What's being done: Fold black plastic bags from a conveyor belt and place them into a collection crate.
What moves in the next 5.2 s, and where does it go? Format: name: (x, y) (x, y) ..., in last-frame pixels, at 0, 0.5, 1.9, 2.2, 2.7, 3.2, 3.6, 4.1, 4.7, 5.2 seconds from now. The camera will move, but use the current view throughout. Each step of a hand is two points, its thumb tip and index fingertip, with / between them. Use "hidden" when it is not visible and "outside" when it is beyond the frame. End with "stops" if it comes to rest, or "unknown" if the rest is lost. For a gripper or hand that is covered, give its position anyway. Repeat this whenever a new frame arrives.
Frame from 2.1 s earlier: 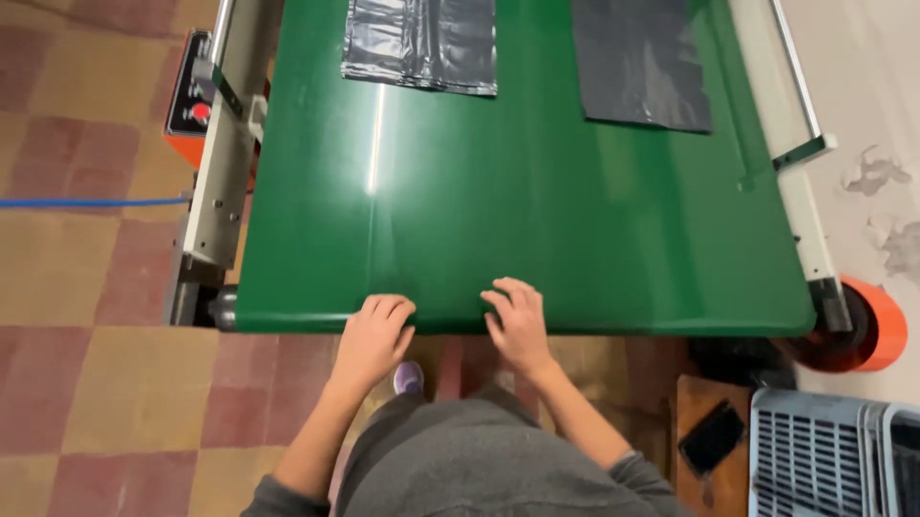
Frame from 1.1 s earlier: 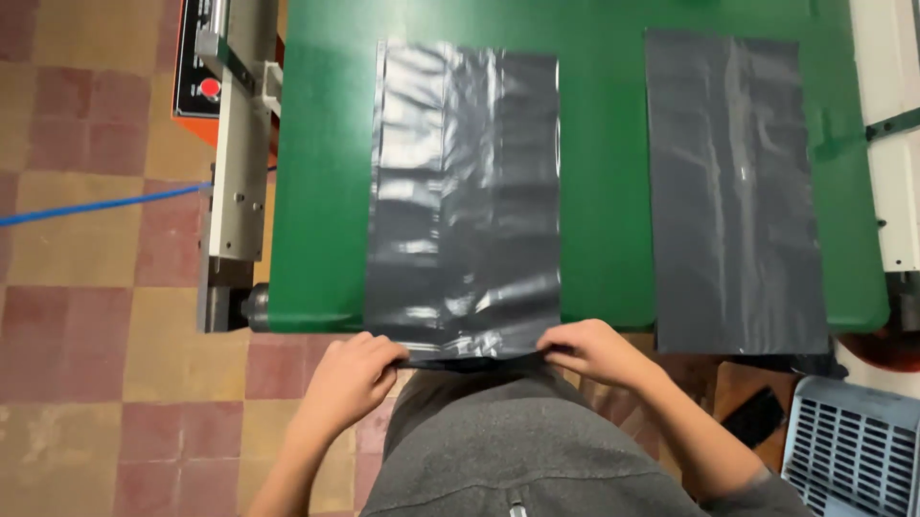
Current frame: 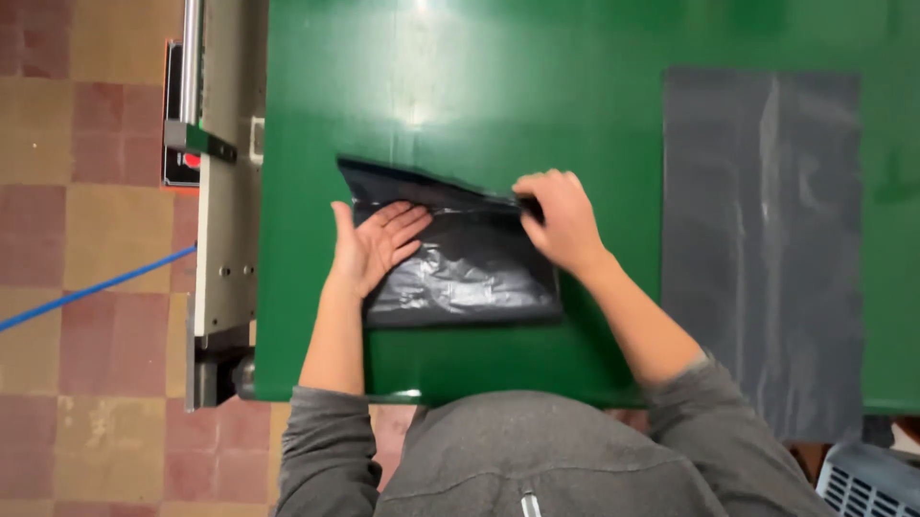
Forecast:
black plastic bag: (457, 251) (465, 284) (508, 288) (453, 308) stops
black plastic bag: (762, 251) (762, 251) (762, 251) (763, 250) (729, 275) (657, 215) (656, 218) (675, 277) (716, 327) (716, 311)
left hand: (333, 199)/(410, 202) (400, 336)/(384, 303) (558, 304)/(536, 271) (676, 414)/(702, 403) (671, 366)/(674, 363) (585, 137)/(574, 142) (654, 198)/(640, 179) (576, 258)/(566, 241) (708, 383)/(690, 372) (708, 282)/(682, 271)
right hand: (525, 211)/(520, 189) (534, 320)/(526, 310) (635, 412)/(629, 388) (803, 425)/(823, 379) (869, 376)/(863, 354) (732, 134)/(735, 119) (734, 138)/(740, 123) (769, 323)/(772, 309) (688, 397)/(670, 371) (753, 334)/(719, 324)

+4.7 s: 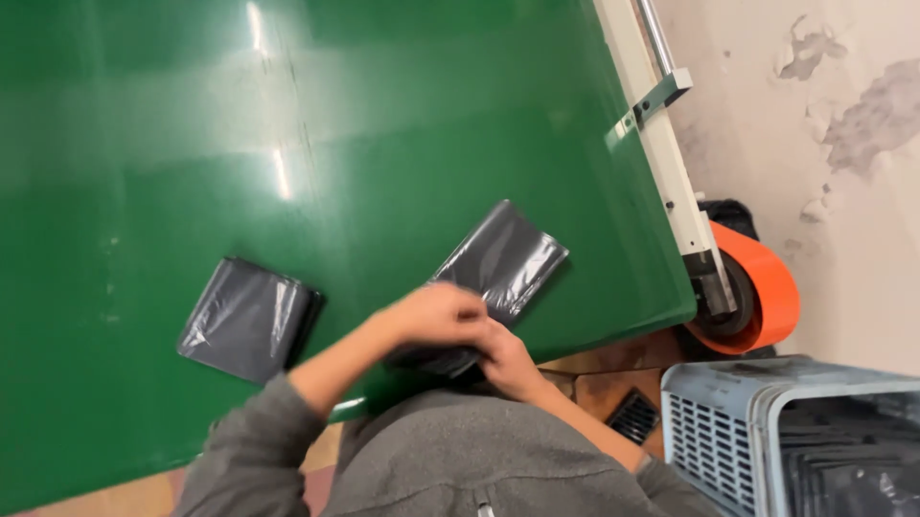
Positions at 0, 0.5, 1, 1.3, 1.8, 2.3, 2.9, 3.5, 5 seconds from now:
black plastic bag: (249, 322) (249, 322) (249, 322) (246, 326) (241, 332) (402, 439) hidden hidden hidden
black plastic bag: (489, 280) (509, 271) (469, 286) (280, 316) (268, 327) (401, 413) (836, 497) (818, 437) hidden
left hand: (482, 331)/(474, 327) (483, 242)/(463, 237) (393, 328)/(385, 312) (203, 319)/(168, 308) (235, 305)/(208, 298) (397, 450)/(403, 421) outside (806, 444)/(866, 450) outside/(160, 513)
right hand: (482, 352)/(459, 330) (538, 285)/(514, 283) (479, 303)/(490, 268) (297, 342)/(300, 315) (268, 350)/(302, 304) (411, 475)/(451, 427) outside (851, 464)/(845, 457) (245, 473)/(228, 443)

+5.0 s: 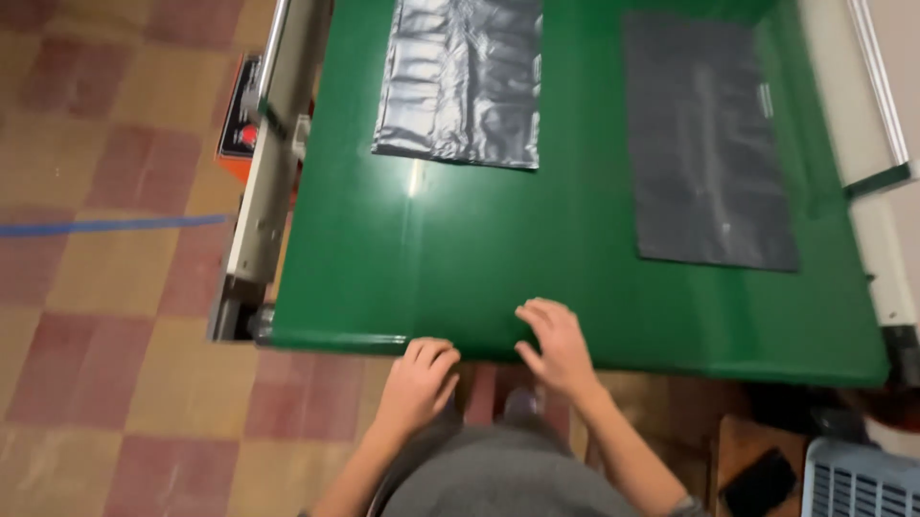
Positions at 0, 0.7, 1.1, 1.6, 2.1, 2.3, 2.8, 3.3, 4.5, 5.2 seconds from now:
black plastic bag: (463, 75) (505, 175) (520, 172) (508, 245) (489, 225) (495, 218) (486, 269) (477, 269) (502, 301) (463, 342)
black plastic bag: (707, 141) (707, 141) (707, 141) (707, 141) (707, 141) (707, 141) (707, 141) (707, 141) (707, 141) (754, 348)
left hand: (455, 381)/(454, 359) (482, 318)/(483, 278) (467, 313)/(469, 275) (422, 232)/(427, 220) (428, 138)/(418, 129) (474, 174)/(450, 157) (400, 230)/(391, 224) (445, 286)/(419, 227) (495, 284)/(469, 263) (741, 499)/(752, 489)
right hand: (519, 351)/(520, 315) (557, 302)/(554, 261) (563, 298)/(565, 289) (605, 259)/(601, 251) (549, 165)/(560, 143) (551, 160)/(557, 149) (547, 308)/(549, 296) (495, 278)/(518, 231) (578, 412)/(555, 417) (816, 508)/(814, 481)

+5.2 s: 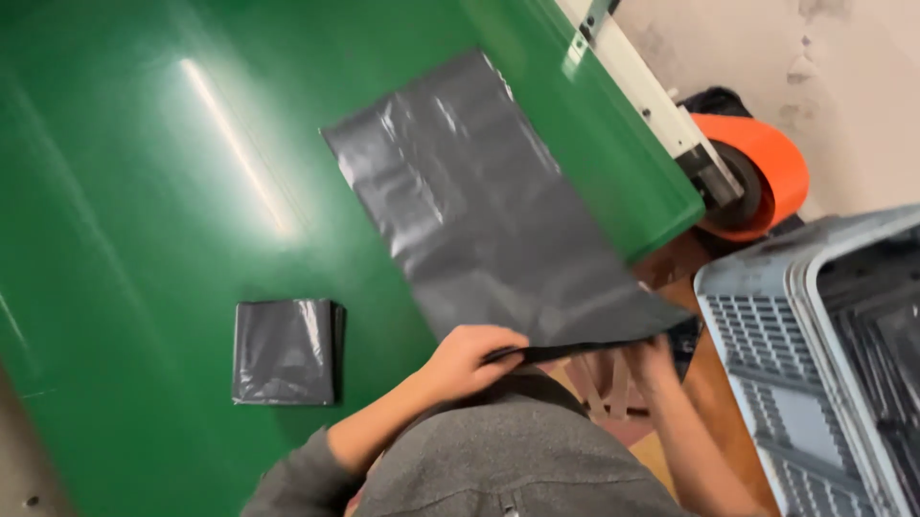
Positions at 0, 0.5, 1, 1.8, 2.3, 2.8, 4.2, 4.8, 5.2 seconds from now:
black plastic bag: (287, 352) (287, 352) (287, 352) (287, 352) (287, 352) (287, 352) (297, 392) hidden hidden
black plastic bag: (489, 215) (435, 191) (438, 201) (455, 225) (504, 239) (512, 253) (301, 377) (883, 401) (833, 312)
left hand: (516, 361)/(524, 345) (327, 140)/(333, 144) (354, 176)/(366, 172) (422, 289)/(410, 266) (455, 210)/(462, 256) (460, 231)/(454, 224) (286, 393)/(281, 367) (731, 509)/(769, 493) (690, 457)/(703, 440)
right hand: (626, 310)/(622, 287) (479, 105)/(478, 84) (453, 96)/(448, 84) (519, 250)/(505, 228) (505, 297)/(496, 282) (520, 280)/(508, 276) (307, 414)/(311, 350) outside outside

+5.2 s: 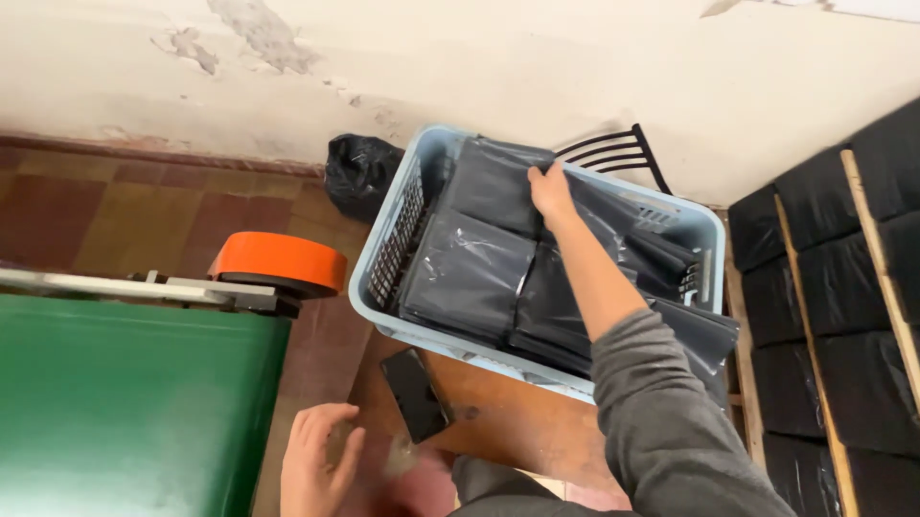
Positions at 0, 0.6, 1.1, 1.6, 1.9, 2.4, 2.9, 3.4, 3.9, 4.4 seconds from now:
left hand: (358, 430)/(351, 409) outside outside outside outside outside outside outside outside outside
right hand: (535, 162)/(547, 157) (510, 204)/(505, 171) outside outside outside outside outside outside outside outside

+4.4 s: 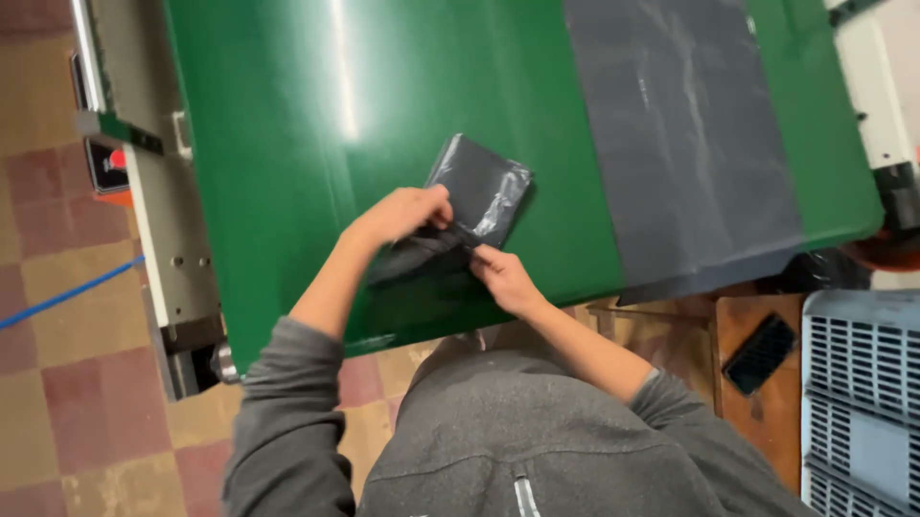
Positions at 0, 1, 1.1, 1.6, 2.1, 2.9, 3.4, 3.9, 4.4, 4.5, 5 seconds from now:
black plastic bag: (467, 205) (400, 230) (400, 230) (400, 230) (400, 230) (400, 230) (400, 230) (400, 230) (400, 230) (400, 230) (426, 239)
black plastic bag: (687, 136) (677, 169) (676, 164) (622, 139) (601, 140) (638, 175) (657, 207) (656, 209) (602, 220) (500, 228) (450, 238)
left hand: (442, 191)/(442, 219) (652, 325)/(679, 309) (655, 331)/(672, 317) (551, 85)/(546, 85) (523, 72)/(496, 46) (569, 225)/(545, 183) (640, 239)/(620, 239) (642, 170)/(614, 156) (563, 250)/(533, 244) (468, 221)/(443, 220) (429, 209)/(395, 189)
right hand: (475, 268)/(479, 274) (673, 334)/(663, 317) (702, 338)/(708, 314) (727, 97)/(757, 53) (638, 57)/(643, 21) (706, 214)/(701, 207) (619, 280)/(604, 267) (682, 238)/(666, 228) (611, 244)/(611, 212) (532, 247)/(530, 218) (467, 261)/(504, 218)

